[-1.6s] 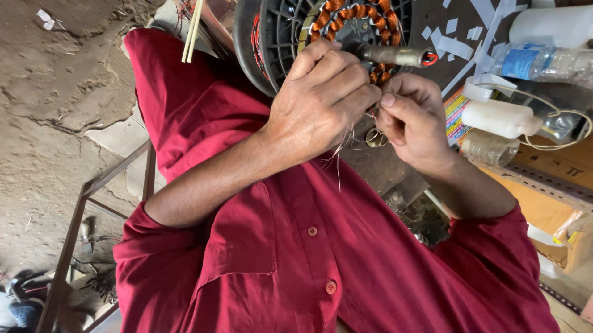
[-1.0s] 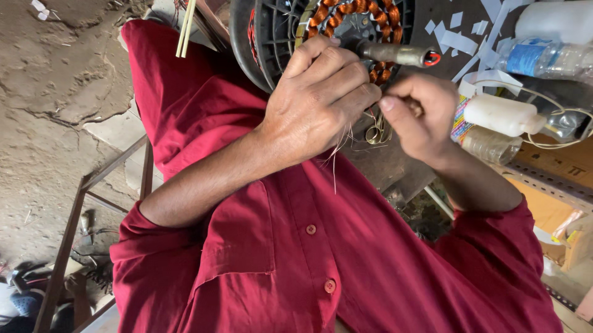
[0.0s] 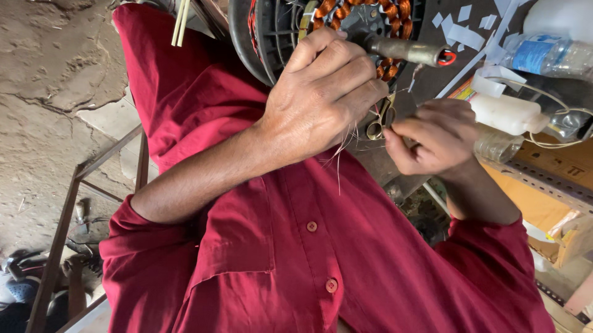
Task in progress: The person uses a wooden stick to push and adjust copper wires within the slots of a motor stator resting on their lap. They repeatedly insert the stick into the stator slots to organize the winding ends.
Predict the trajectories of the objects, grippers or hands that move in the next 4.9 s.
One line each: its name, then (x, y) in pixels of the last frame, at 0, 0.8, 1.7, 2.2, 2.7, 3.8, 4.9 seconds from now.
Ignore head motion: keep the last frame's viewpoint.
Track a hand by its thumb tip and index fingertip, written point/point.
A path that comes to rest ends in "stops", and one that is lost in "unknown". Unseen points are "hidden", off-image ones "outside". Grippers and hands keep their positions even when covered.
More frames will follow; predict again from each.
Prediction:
motor stator with copper coils: (358, 32) (360, 36) (361, 39) (361, 39) (359, 40) (358, 44) (364, 42)
right hand: (388, 123)/(395, 123) (397, 102)/(398, 92) (388, 105)/(398, 101) (390, 103)/(396, 93) (399, 103)/(391, 106) (392, 105)/(401, 97) (388, 101)/(399, 104)

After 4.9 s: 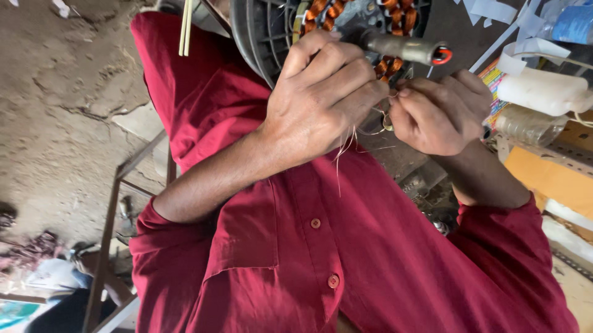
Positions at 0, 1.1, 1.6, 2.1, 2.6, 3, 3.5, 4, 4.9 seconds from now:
motor stator with copper coils: (359, 30) (372, 34) (371, 30) (381, 31) (366, 37) (361, 34) (370, 34) (366, 35) (364, 29)
black ribbed plastic spool: (332, 22) (332, 22) (332, 22) (332, 22) (334, 10) (341, 9) (359, 9) stops
thin copper lead wires: (389, 98) (378, 106) (378, 106) (385, 111) (389, 106) (388, 96) (399, 89) (392, 90) (405, 73)
left hand: (365, 100)/(378, 86) (378, 106)/(391, 96) (378, 103)/(390, 96) (382, 107)/(405, 86) (341, 113)/(328, 34) (332, 109)/outside (372, 109)/(387, 100) (386, 103)/(392, 92) (382, 107)/(385, 101)
right hand: (391, 90)/(403, 92) (392, 109)/(392, 95) (402, 108)/(388, 116) (465, 78)/(424, 103) (460, 91)/(456, 13) (399, 90)/(402, 86) (417, 77)/(424, 73) (379, 91)/(394, 74) (417, 73)/(415, 69)

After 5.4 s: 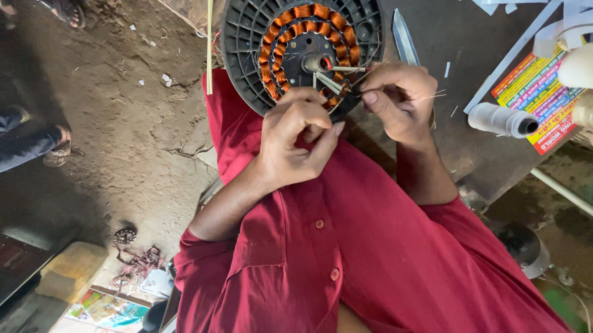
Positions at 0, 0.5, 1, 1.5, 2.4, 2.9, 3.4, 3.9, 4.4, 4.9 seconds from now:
thin copper lead wires: (352, 91) (364, 92) (359, 94) (360, 89) (359, 83) (347, 120) (354, 112) (353, 125) (362, 117) (364, 105)
left hand: (339, 123)/(327, 123) (339, 109)/(351, 93) (337, 106)/(352, 86) (340, 105)/(355, 86) (335, 110)/(350, 95) (343, 110)/(353, 96) (344, 117)/(356, 102) (347, 118)/(358, 104) stops
right hand: (366, 92)/(368, 87) (375, 99)/(381, 96) (361, 103)/(370, 100) (370, 91)/(376, 91) (368, 90)/(377, 88) (350, 112)/(353, 112) (354, 110)/(360, 115) (350, 121)/(356, 122) (362, 118)/(366, 120) (360, 117)/(368, 115)

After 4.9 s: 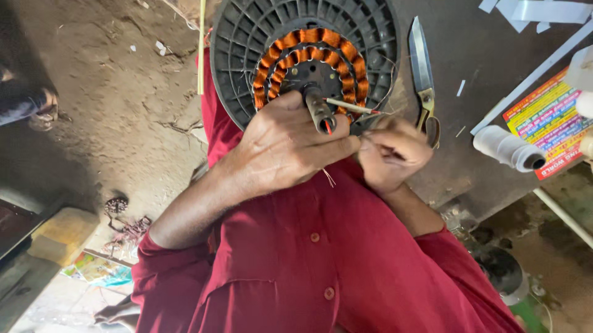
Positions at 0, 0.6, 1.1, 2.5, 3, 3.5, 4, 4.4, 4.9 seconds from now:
motor stator with copper coils: (310, 81) (315, 95) (318, 102) (321, 84) (319, 89) (314, 95) (313, 92) (315, 89) (319, 88)
thin copper lead wires: (361, 137) (353, 140) (355, 143) (357, 130) (374, 127) (379, 132) (380, 132) (379, 130) (385, 125)
left hand: (341, 154)/(356, 143) (340, 155)/(341, 150) (341, 161)/(336, 160) (345, 140)/(350, 133) (347, 146)/(368, 129) (358, 143)/(367, 127) (356, 137)/(363, 131) (371, 133)/(363, 126) (367, 136)/(372, 126)
right hand: (357, 146)/(365, 145) (340, 160)/(357, 139) (349, 155)/(369, 139) (354, 134)/(365, 133) (375, 137)/(385, 126) (385, 134)/(389, 138) (391, 125)/(394, 125) (386, 123)/(392, 121) (391, 113)/(397, 115)

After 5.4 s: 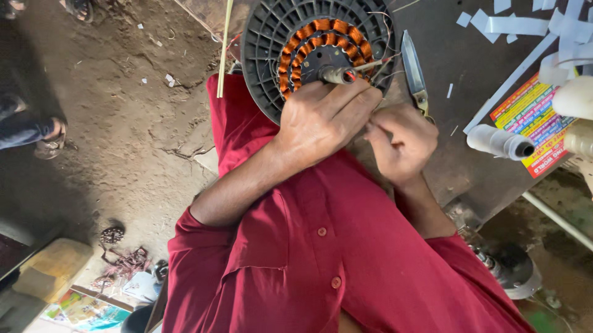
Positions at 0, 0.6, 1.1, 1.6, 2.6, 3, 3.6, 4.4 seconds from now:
thin copper lead wires: (372, 115) (377, 110) (376, 95) (371, 91) (389, 99) (386, 106) (386, 96) (388, 96)
left hand: (365, 111)/(373, 91) (364, 106)/(374, 90) (357, 104)/(364, 91) (356, 97)/(360, 87) (363, 105)/(376, 89) (363, 104)/(378, 91) stops
right hand: (369, 117)/(372, 115) (373, 122)/(376, 120) (402, 99)/(444, 61) (375, 94)/(382, 87) (417, 102)/(423, 94) (395, 110)/(401, 107) (396, 83)/(396, 89) (413, 81)/(409, 83)

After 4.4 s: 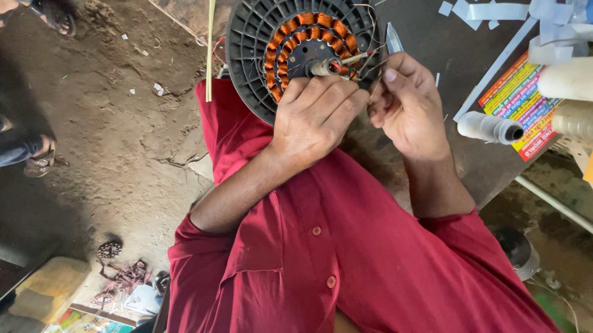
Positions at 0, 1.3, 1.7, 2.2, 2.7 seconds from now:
right hand: (398, 72)/(394, 74) (377, 92)/(380, 94) (396, 81)/(401, 79) (398, 87)/(389, 96) (381, 100)/(381, 91)

